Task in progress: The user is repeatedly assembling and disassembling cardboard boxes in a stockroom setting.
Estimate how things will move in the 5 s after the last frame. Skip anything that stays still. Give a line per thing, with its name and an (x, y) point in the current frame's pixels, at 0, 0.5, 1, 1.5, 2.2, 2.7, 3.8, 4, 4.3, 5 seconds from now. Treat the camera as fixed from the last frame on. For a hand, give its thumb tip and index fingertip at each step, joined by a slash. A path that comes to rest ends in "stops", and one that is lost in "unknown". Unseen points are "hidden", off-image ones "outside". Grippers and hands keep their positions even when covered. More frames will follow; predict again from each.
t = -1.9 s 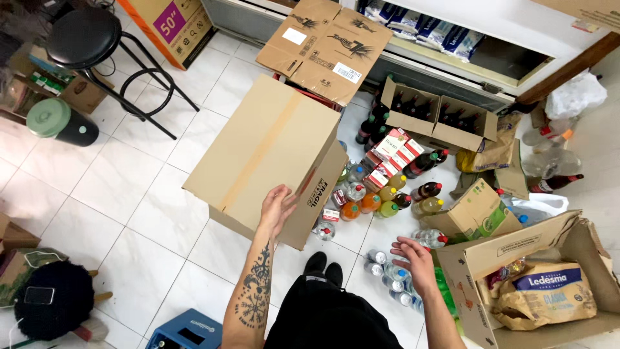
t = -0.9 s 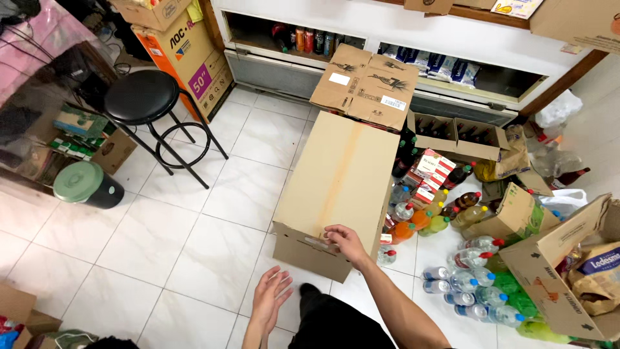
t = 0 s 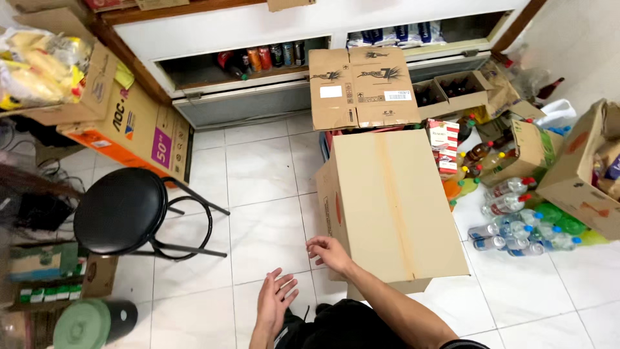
small brown printed cardboard box: (362, 87) (362, 87) (362, 87) (360, 85) (359, 86) (392, 85) (419, 187) (421, 187) (421, 175) (432, 144)
left hand: (267, 274)/(281, 270) (259, 191)/(274, 199) (303, 135)/(311, 145) (317, 103)/(317, 112) (329, 90)/(326, 96) (337, 95)/(343, 94) (389, 124)/(407, 120) (409, 105)/(426, 105) (438, 71)/(460, 91) (455, 72)/(455, 75)
right hand: (311, 248)/(305, 247) (321, 215)/(320, 212) (353, 197)/(350, 196) (352, 182)/(351, 183) (340, 192)/(341, 194) (371, 202)/(370, 203) (411, 236)/(446, 258) (400, 233)/(434, 259) (373, 218)/(388, 226) (398, 181)/(451, 190)

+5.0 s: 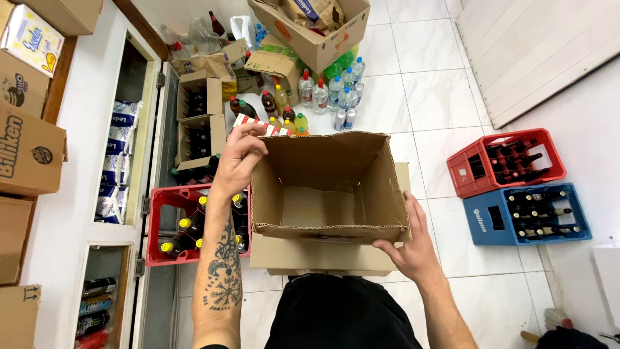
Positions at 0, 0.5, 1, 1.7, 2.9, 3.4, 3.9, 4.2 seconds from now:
small brown printed cardboard box: (329, 188) (326, 189) (320, 190) (333, 192) (340, 197) stops
left hand: (261, 151)/(267, 153) (257, 163)/(277, 138) (257, 164)/(278, 141) (287, 158)/(297, 133) (326, 177)/(325, 171) (326, 196)/(353, 185) (363, 209)/(363, 189) (365, 212)/(366, 190)
right hand: (374, 239)/(407, 198) (370, 246)/(385, 235) (381, 248)/(390, 248) (368, 203)/(364, 201) (369, 184)/(385, 153) (374, 179)/(389, 149) (376, 179)/(386, 147) (365, 178)/(380, 147)

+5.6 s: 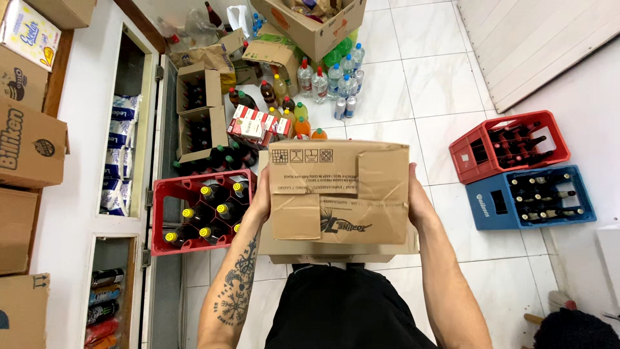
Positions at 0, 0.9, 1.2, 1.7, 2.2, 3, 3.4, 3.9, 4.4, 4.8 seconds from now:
small brown printed cardboard box: (338, 192) (329, 180) (322, 184) (319, 186) (322, 187) (330, 189) (333, 193) stops
left hand: (276, 157)/(284, 158) (264, 203)/(274, 194) (253, 198)/(260, 185) (283, 169)/(286, 145) (282, 173)/(295, 148) (297, 166)/(301, 150) (314, 170)/(300, 154) (312, 168)/(302, 170) (313, 191)/(325, 188) (338, 213)/(343, 202)
right hand: (413, 161)/(388, 166) (364, 227)/(383, 190) (360, 232)/(384, 194) (361, 230)/(372, 227) (358, 201)/(359, 210) (341, 188)/(361, 179) (346, 189)/(369, 162) (377, 179)/(389, 157) (380, 177)/(392, 152) (368, 179)/(382, 150)

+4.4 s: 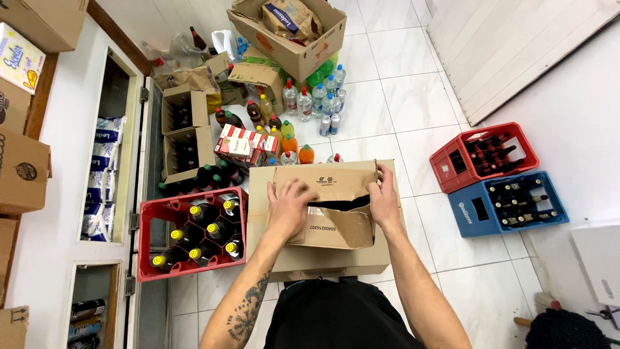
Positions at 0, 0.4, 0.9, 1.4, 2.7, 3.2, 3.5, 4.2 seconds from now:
small brown printed cardboard box: (325, 206) (323, 207) (323, 206) (321, 208) (320, 210) (322, 215) (323, 220) (430, 186)
left hand: (305, 203)/(317, 200) (331, 223)/(336, 213) (372, 230)/(365, 199) (342, 223)/(330, 202) (275, 224)/(258, 227) (270, 229)/(261, 233) (263, 239)/(263, 241) (399, 211)/(389, 212)
right hand: (370, 186)/(379, 162) (359, 189)/(369, 161) (365, 187)/(371, 160) (339, 201)/(357, 172) (351, 195)/(363, 170) (353, 201)/(366, 174) (353, 212)/(373, 180) (475, 214)/(470, 196)

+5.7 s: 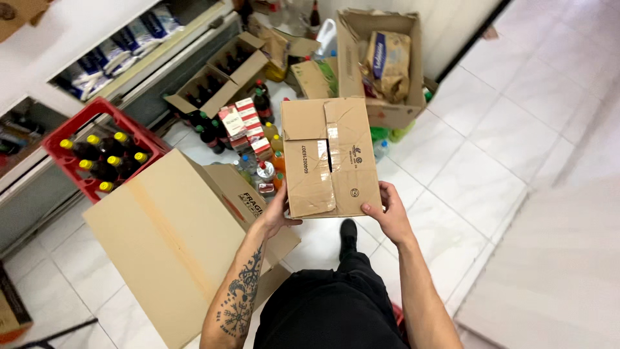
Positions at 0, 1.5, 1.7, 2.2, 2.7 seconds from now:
small brown printed cardboard box: (329, 158) outside outside outside outside
left hand: (286, 173)/(293, 180) (158, 40)/(151, 38) outside outside outside
right hand: (362, 205)/(373, 183) outside outside outside outside

